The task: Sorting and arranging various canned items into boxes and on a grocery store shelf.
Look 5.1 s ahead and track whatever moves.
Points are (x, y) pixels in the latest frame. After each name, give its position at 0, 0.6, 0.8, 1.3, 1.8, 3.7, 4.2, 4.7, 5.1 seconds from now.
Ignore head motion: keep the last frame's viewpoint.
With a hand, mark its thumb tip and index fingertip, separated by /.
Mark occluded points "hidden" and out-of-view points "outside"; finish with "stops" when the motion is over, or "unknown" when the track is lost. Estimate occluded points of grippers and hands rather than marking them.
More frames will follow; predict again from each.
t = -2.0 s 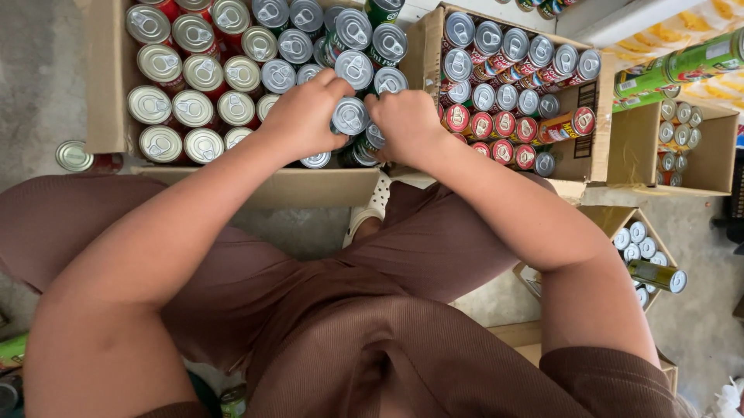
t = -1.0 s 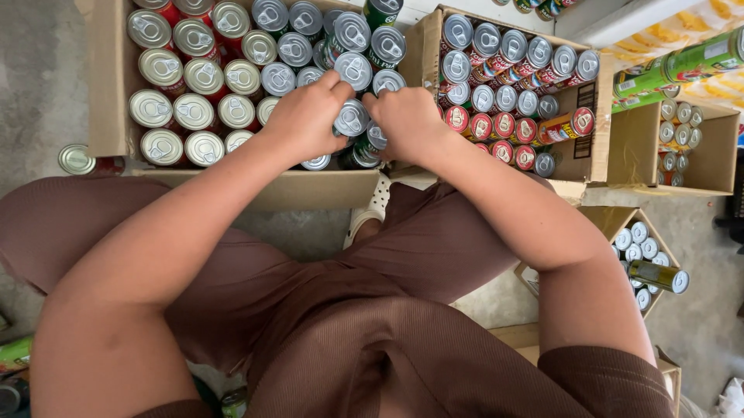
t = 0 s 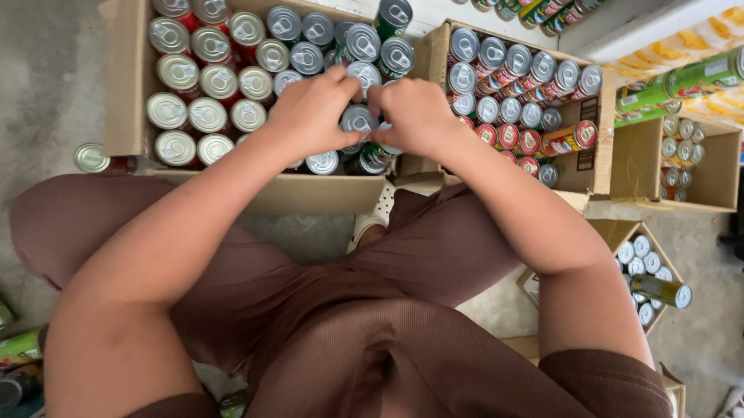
dark green can with silver lid: (357, 123) (327, 111) stops
dark green can with silver lid: (379, 152) (365, 122) stops
dark green can with silver lid: hidden outside outside (5, 337) outside (69, 135) (310, 37) outside outside
dark green can with silver lid: hidden outside outside outside outside hidden hidden hidden (176, 134)
left hand: (356, 140)/(350, 102) outside outside (60, 346)/outside outside unknown
right hand: (376, 142)/(381, 116) (32, 58)/(119, 82) outside/(9, 160) (41, 294)/(74, 272) outside/(1, 298) (112, 173)/(29, 74) (320, 37)/(306, 8) outside (341, 1)/outside

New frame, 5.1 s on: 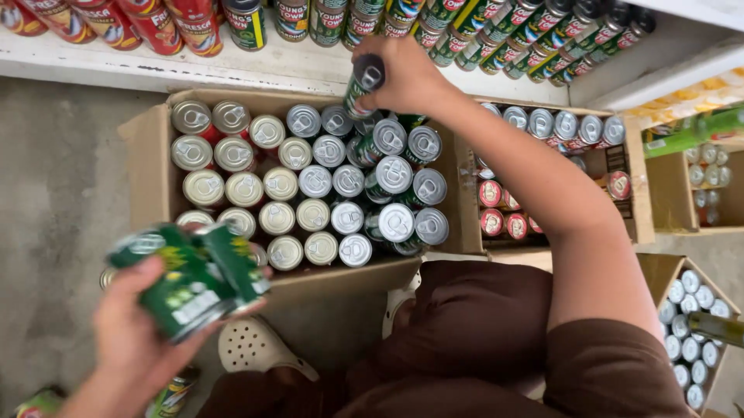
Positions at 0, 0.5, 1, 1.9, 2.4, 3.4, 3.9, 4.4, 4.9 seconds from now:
dark green can with silver lid: (365, 85) (366, 100) (363, 106) (375, 110) stops
dark green can with silver lid: (174, 284) (196, 253) (211, 227) (331, 114) (326, 127) (329, 115) (327, 120) (330, 124) (356, 122)
dark green can with silver lid: (234, 265) (246, 240) (259, 212) (223, 180) (244, 184) (318, 166) (330, 170) (344, 186) (351, 200)
left hand: (151, 264)/(193, 226) (191, 233)/(215, 210) (206, 213)/(234, 182) (212, 157)/(227, 162) (211, 162)/(253, 156) (330, 192)/(316, 144) (341, 190)/(325, 148) (351, 207)/(340, 164) (294, 199)/(274, 145)
right hand: (361, 105)/(358, 59) (367, 122)/(361, 83) (344, 116)/(350, 83) (324, 110)/(307, 115) (325, 161)/(310, 95) (329, 146)/(321, 96) (334, 143)/(317, 101) (342, 148)/(319, 108) (333, 151)/(306, 94)

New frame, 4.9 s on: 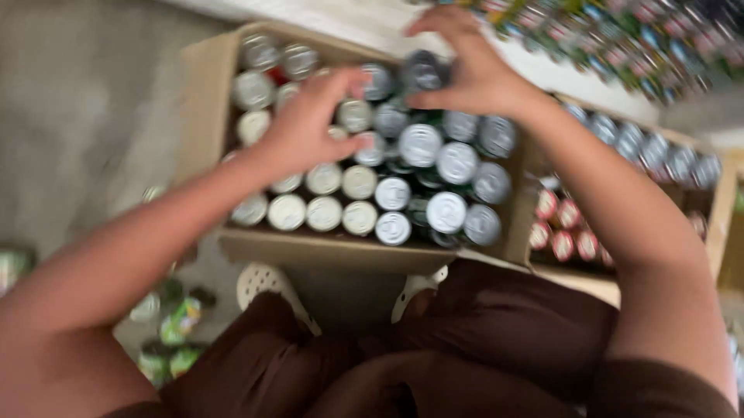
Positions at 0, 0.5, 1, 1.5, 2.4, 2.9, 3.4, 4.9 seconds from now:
dark green can with silver lid: hidden outside outside outside (136, 293) (265, 201) (391, 124) hidden
red-labelled can with silver lid: hidden hidden hidden outside hidden hidden (57, 347) (463, 212)
left hand: (367, 143)/(367, 80) (17, 387)/outside outside (10, 415)/outside (44, 404)/outside unknown
right hand: (417, 105)/(411, 34) (296, 200)/(271, 168) (174, 355)/(127, 347) (152, 324)/(124, 310) (159, 267)/(149, 240) (284, 203)/(258, 145) (377, 138)/(390, 87) (511, 256)/(532, 185)

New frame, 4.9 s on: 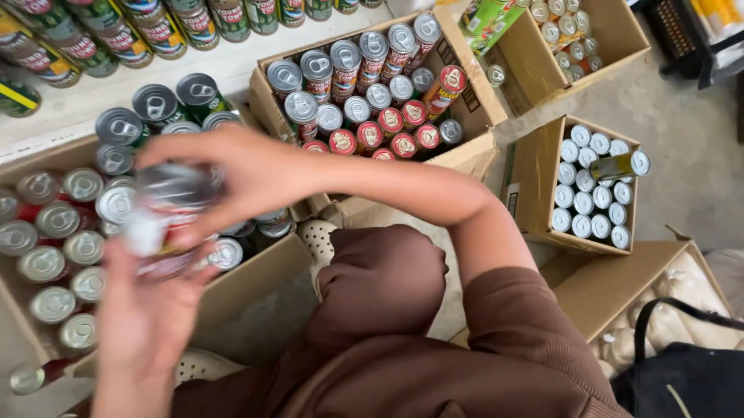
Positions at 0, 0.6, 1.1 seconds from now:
red-labelled can with silver lid: (174, 217) (413, 55) (411, 68)
left hand: (109, 244)/(161, 217) (200, 232)/(193, 215) (217, 234)/(205, 216)
right hand: (189, 242)/(143, 167) (406, 68)/(428, 31) (406, 77)/(426, 48)

